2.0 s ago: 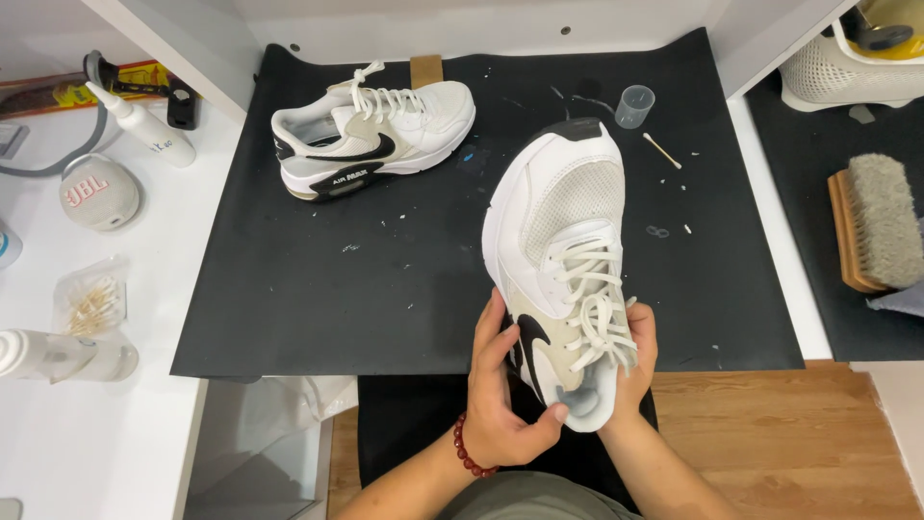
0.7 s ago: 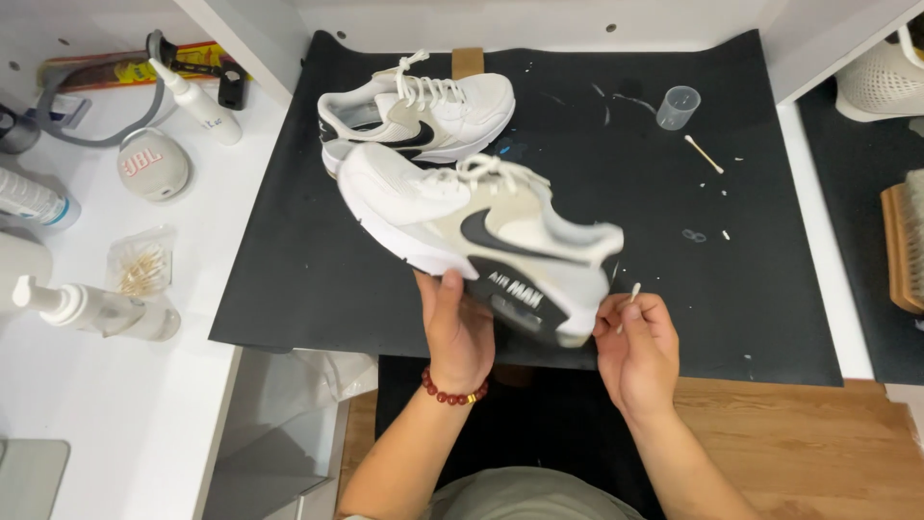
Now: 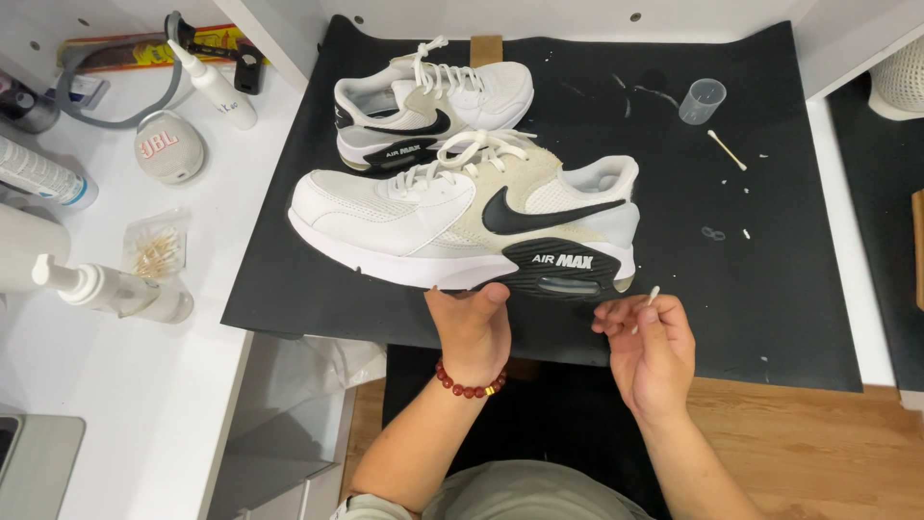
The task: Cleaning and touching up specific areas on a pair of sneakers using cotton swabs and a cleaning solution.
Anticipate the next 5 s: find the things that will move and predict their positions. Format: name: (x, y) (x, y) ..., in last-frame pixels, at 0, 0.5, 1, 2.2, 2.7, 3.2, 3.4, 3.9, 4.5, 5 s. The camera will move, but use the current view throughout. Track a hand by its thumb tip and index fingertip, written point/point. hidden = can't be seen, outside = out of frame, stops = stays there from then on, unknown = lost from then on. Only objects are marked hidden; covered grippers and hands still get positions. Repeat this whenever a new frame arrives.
white Nike Air Max sneaker: (469, 220) (489, 227) (475, 259) (538, 250) (539, 216) stops
wooden cotton swab: (644, 309) (642, 309) (644, 311) hidden (639, 206) (602, 222) (595, 221) stops
left hand: (499, 291)/(457, 224) (452, 278)/(475, 221) (473, 259)/(520, 252) (485, 312)/(531, 342) (532, 270)/(550, 179) (522, 273)/(548, 190) stops
right hand: (646, 307)/(638, 315) (646, 308)/(640, 310) (645, 308)/(638, 314) (652, 202)/(649, 205) (636, 206)/(636, 201) (600, 225)/(598, 215) (593, 225)/(592, 214) stops

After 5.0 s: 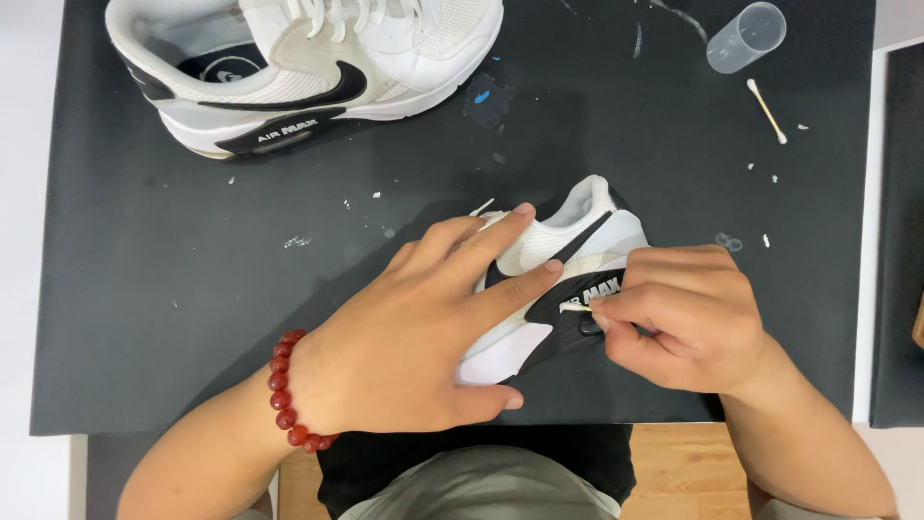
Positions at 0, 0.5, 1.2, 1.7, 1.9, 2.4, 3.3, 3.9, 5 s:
wooden cotton swab: (605, 311) (642, 312) (656, 320) (625, 320) (625, 322) (621, 321) stops
right hand: (602, 308)/(610, 308) (620, 313)/(625, 308) (616, 309)/(619, 294) (589, 318)/(595, 306) (588, 317)/(593, 305) (586, 314)/(593, 303) (582, 314)/(589, 305) stops

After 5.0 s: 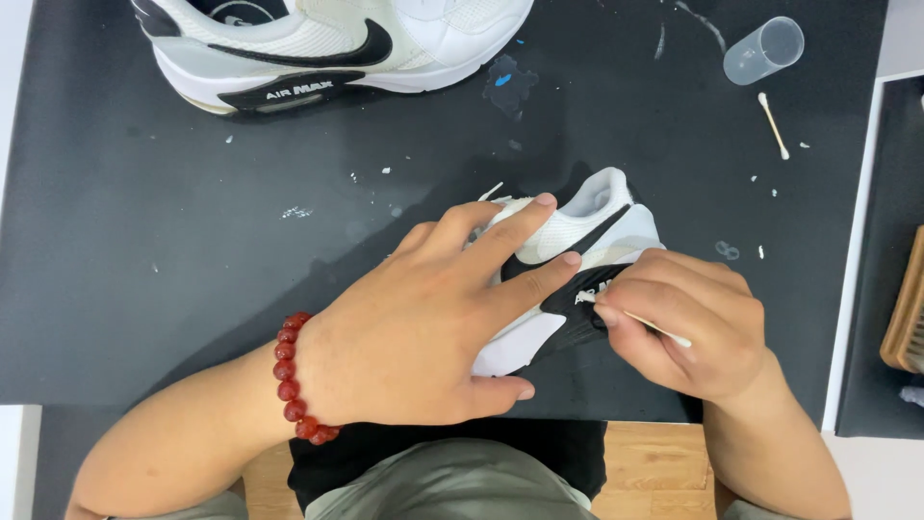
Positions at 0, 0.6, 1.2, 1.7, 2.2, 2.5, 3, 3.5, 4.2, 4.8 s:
white Nike Air Max sneaker: (536, 283) (533, 283) (535, 282) (537, 282) (544, 280) (548, 280) (550, 281) (550, 282) (552, 293) (546, 295)
wooden cotton swab: (637, 319) (629, 320) (634, 320) (635, 323) (656, 317) (644, 320) (643, 322) (649, 316) (649, 304) (644, 309)
left hand: (511, 390)/(569, 269) (509, 391)/(569, 267) (512, 389)/(570, 265) (512, 389)/(574, 265) (511, 390)/(576, 270) (512, 390)/(578, 269) (514, 391)/(582, 266) (513, 392)/(585, 269) (515, 407)/(593, 285) (515, 401)/(589, 283)
right hand: (595, 308)/(605, 300) (594, 303)/(603, 296) (599, 305)/(607, 300) (597, 306)/(605, 301) (615, 301)/(625, 295) (607, 306)/(620, 299) (609, 308)/(622, 302) (618, 306)/(627, 302) stops

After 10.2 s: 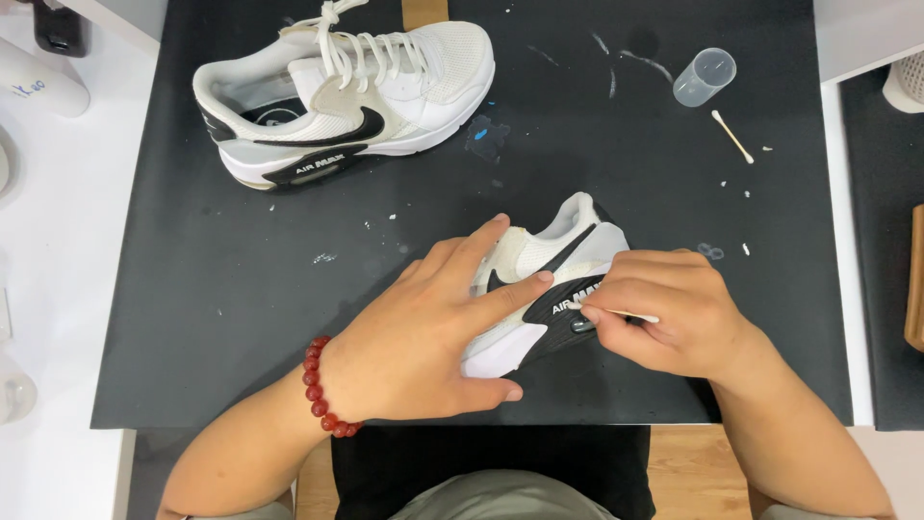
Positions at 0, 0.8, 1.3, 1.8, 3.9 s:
wooden cotton swab: (614, 312) (628, 298) (622, 304) (619, 309) (628, 294)
right hand: (587, 310)/(596, 306) (602, 298)/(604, 297) (596, 302)/(600, 296) (596, 302)/(599, 297) (602, 294)/(607, 294)

